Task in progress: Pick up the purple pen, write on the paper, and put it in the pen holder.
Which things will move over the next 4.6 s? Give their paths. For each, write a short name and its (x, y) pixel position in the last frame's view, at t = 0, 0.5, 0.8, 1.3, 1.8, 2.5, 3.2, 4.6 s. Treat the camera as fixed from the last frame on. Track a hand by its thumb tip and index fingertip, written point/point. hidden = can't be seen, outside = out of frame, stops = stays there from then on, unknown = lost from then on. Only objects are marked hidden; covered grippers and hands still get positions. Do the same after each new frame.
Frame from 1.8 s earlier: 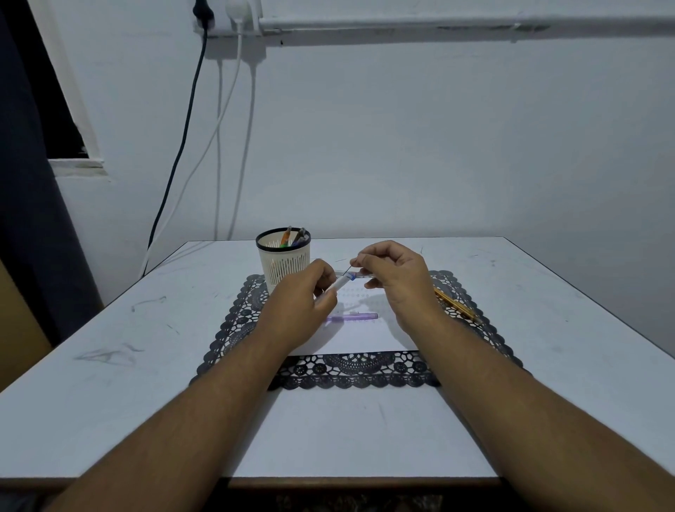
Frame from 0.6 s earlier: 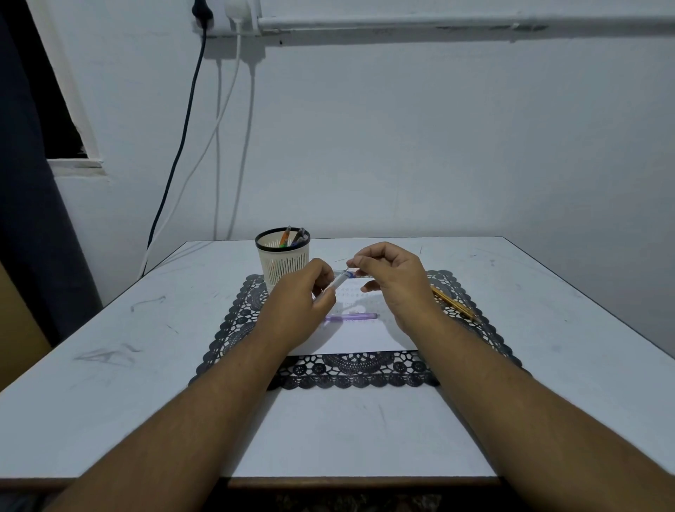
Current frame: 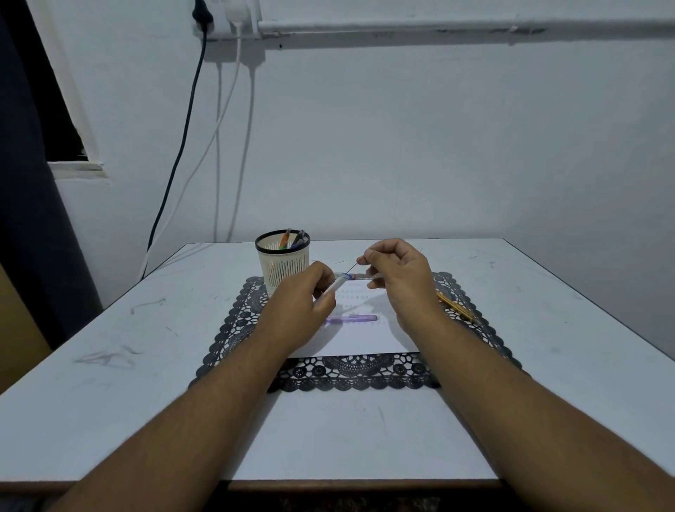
white lead refill case with blue cap: (333, 287) (307, 280) (307, 281) (306, 280) (304, 279) (317, 287) stops
left hand: (335, 286)/(331, 287) (331, 273)/(330, 279) (339, 282)/(334, 291) (335, 279)/(331, 291) (331, 276)/(326, 288) (327, 284)/(323, 299) (329, 286)/(329, 294) (328, 289)/(329, 297)
right hand: (370, 254)/(369, 254) (378, 256)/(379, 254) (357, 269)/(357, 267) (353, 271)/(355, 265) (357, 271)/(358, 267) (373, 253)/(376, 251) (343, 269)/(347, 268) (336, 276)/(336, 277)

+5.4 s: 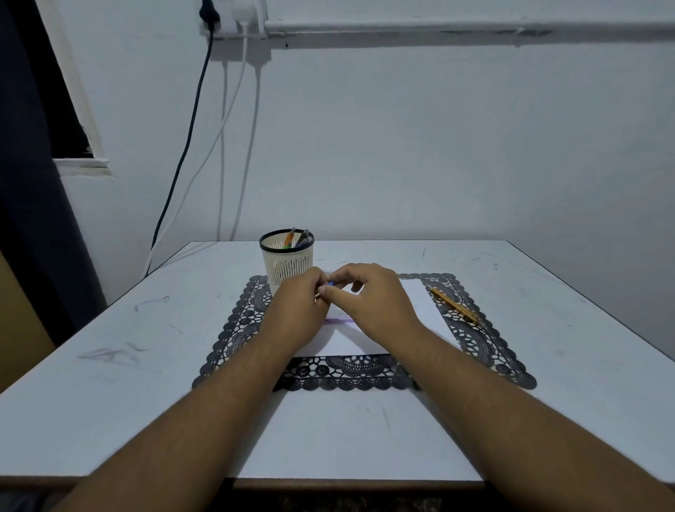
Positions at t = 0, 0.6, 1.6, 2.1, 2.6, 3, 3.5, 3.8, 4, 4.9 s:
purple mechanical pencil: (342, 320) (342, 320) (342, 320) (342, 320) (342, 320) (342, 320) (349, 319) (353, 293) (347, 291) (352, 286)
white lead refill case with blue cap: (324, 288) (326, 288) (365, 272) hidden hidden hidden (369, 274) stops
left hand: (323, 289)/(328, 290) (326, 289)/(325, 294) (325, 285)/(324, 293) (333, 278)/(334, 290) (337, 285)/(336, 295) (341, 297)/(343, 296) (332, 314)/(339, 315) (333, 298)/(343, 297) (333, 297)/(342, 296) (336, 294)/(344, 291)
right hand: (322, 286)/(326, 285) (338, 281)/(340, 280) (382, 270)/(379, 271) (353, 272)/(349, 272) (352, 273)/(351, 269) (365, 262)/(363, 262) (440, 237)/(443, 236) (490, 238)/(489, 237) (427, 245)/(426, 244) (404, 240)/(404, 239)

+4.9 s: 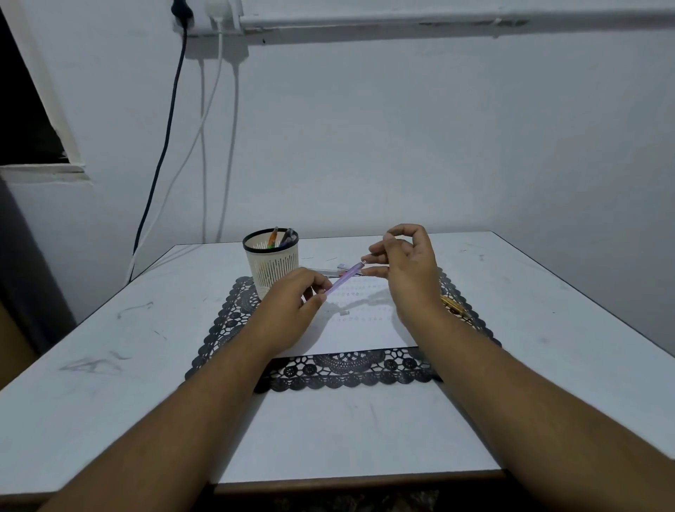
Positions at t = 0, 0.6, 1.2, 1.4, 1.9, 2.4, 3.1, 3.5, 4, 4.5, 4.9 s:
purple mechanical pencil: (337, 283) (336, 279) (324, 270) (318, 278) (318, 293) (326, 295) (326, 296) (328, 290) (349, 275) (358, 280) (353, 285)
small silver pencil cap: (344, 312) (344, 312) (344, 312) (343, 314) (361, 286) (357, 285) (357, 287) (353, 276) (378, 238) (397, 241) (395, 240)
left hand: (322, 292)/(330, 289) (322, 290)/(330, 285) (312, 284)/(320, 280) (306, 288)/(313, 283) (301, 298)/(307, 298) (307, 299)/(313, 297) (305, 300)/(313, 298) (311, 298)/(319, 296) (341, 302)/(336, 312) stops
right hand: (389, 235)/(388, 233) (368, 252)/(369, 254) (353, 283)/(352, 287) (346, 310)/(347, 312) (364, 284)/(363, 291) (358, 283)/(358, 287) (363, 284)/(362, 289) (356, 275)/(354, 276) (362, 242)/(354, 246) (395, 237)/(390, 260) (394, 237)/(391, 260)

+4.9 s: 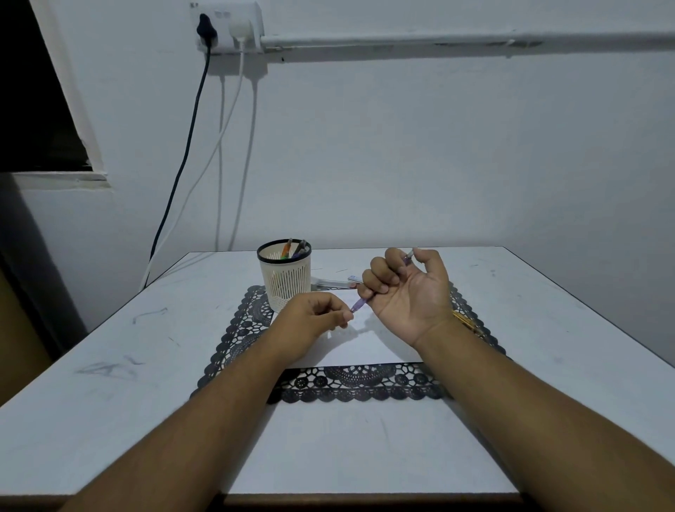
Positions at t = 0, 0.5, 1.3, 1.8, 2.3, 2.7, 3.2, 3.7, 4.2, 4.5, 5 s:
purple mechanical pencil: (365, 299) (367, 299) (367, 299) (377, 282) (432, 263) (421, 279) (362, 302) stops
small silver pencil cap: (409, 255) (408, 254) (409, 253) (439, 254) (466, 254) (450, 267) (383, 275) (381, 276) (381, 277) (390, 273) (386, 275)
left hand: (350, 314)/(348, 319) (351, 316)/(350, 321) (350, 318)/(351, 320) (345, 306)/(347, 311) (307, 282)/(309, 296) (279, 311)/(274, 330) (286, 316)/(284, 314) (286, 314)/(284, 317) stops
right hand: (407, 252)/(404, 275) (406, 250)/(405, 273) (406, 250)/(405, 273) (393, 253)/(392, 261) (397, 263)/(396, 267) (382, 301)/(382, 295) (341, 333)/(341, 330) (341, 335)/(344, 331) (339, 334)/(344, 331) (345, 331)/(350, 329) (345, 332)/(352, 330)

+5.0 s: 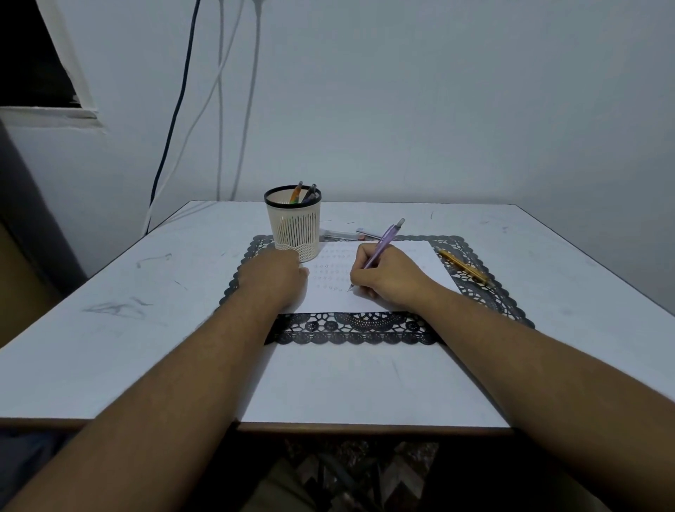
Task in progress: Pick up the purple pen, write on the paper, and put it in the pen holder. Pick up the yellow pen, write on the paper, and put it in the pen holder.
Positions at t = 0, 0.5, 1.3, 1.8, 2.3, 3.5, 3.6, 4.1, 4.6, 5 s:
purple mechanical pencil: (378, 251) (380, 250) (381, 251) (403, 238) (413, 205) (300, 185) (301, 190) stops
yellow mechanical pencil: (464, 266) (464, 266) (464, 266) (464, 266) (464, 266) (464, 266) (464, 266) (464, 266) (455, 262) (417, 233)
small silver pencil cap: (401, 222) (403, 221) (403, 222) (432, 214) (444, 186) (317, 179) (306, 178) stops
left hand: (299, 261)/(292, 267) (300, 262)/(291, 269) (299, 263)/(291, 269) (296, 261)/(291, 269) (301, 224)/(259, 192) (304, 232)/(266, 199) (303, 230)/(262, 194) (340, 252)/(329, 264) (342, 270)/(330, 282) (344, 265)/(345, 250)
right hand: (354, 280)/(363, 277) (357, 278)/(363, 276) (358, 279)/(368, 277) (374, 266)/(377, 265) (396, 216)/(405, 199) (303, 166)/(297, 181) (322, 154)/(312, 164) (354, 272)/(363, 281) (450, 268)/(474, 266) (416, 227)/(418, 239)

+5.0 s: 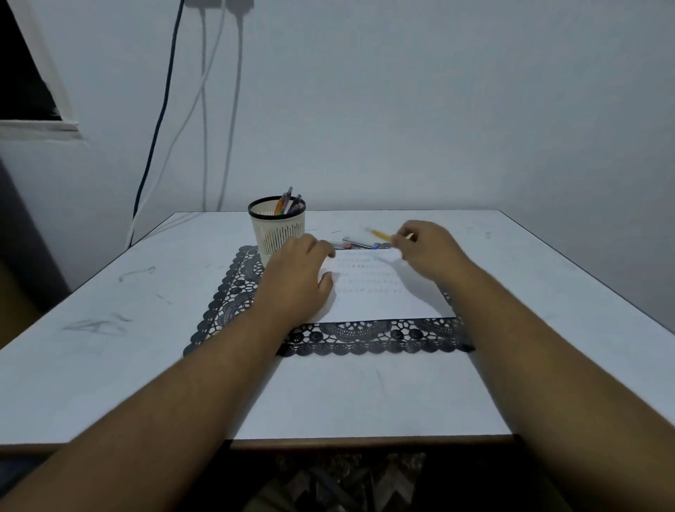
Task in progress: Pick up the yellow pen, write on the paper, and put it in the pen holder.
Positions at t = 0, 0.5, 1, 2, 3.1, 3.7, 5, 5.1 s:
yellow mechanical pencil: (397, 241) (332, 261) (318, 261) (319, 263) (317, 265) (331, 287) stops
left hand: (327, 274)/(328, 259) (318, 259)/(322, 258) (318, 260)/(322, 260) (323, 262)/(324, 262) (313, 264)/(323, 260) (330, 289)/(336, 278) (315, 287)/(321, 286) (316, 286)/(322, 286)
right hand: (397, 234)/(400, 245) (349, 254)/(347, 261) (347, 254)/(344, 258) (360, 258)/(356, 258) (357, 255)/(357, 262) (359, 268)/(359, 274) (352, 269)/(351, 275) (372, 246)/(370, 249)

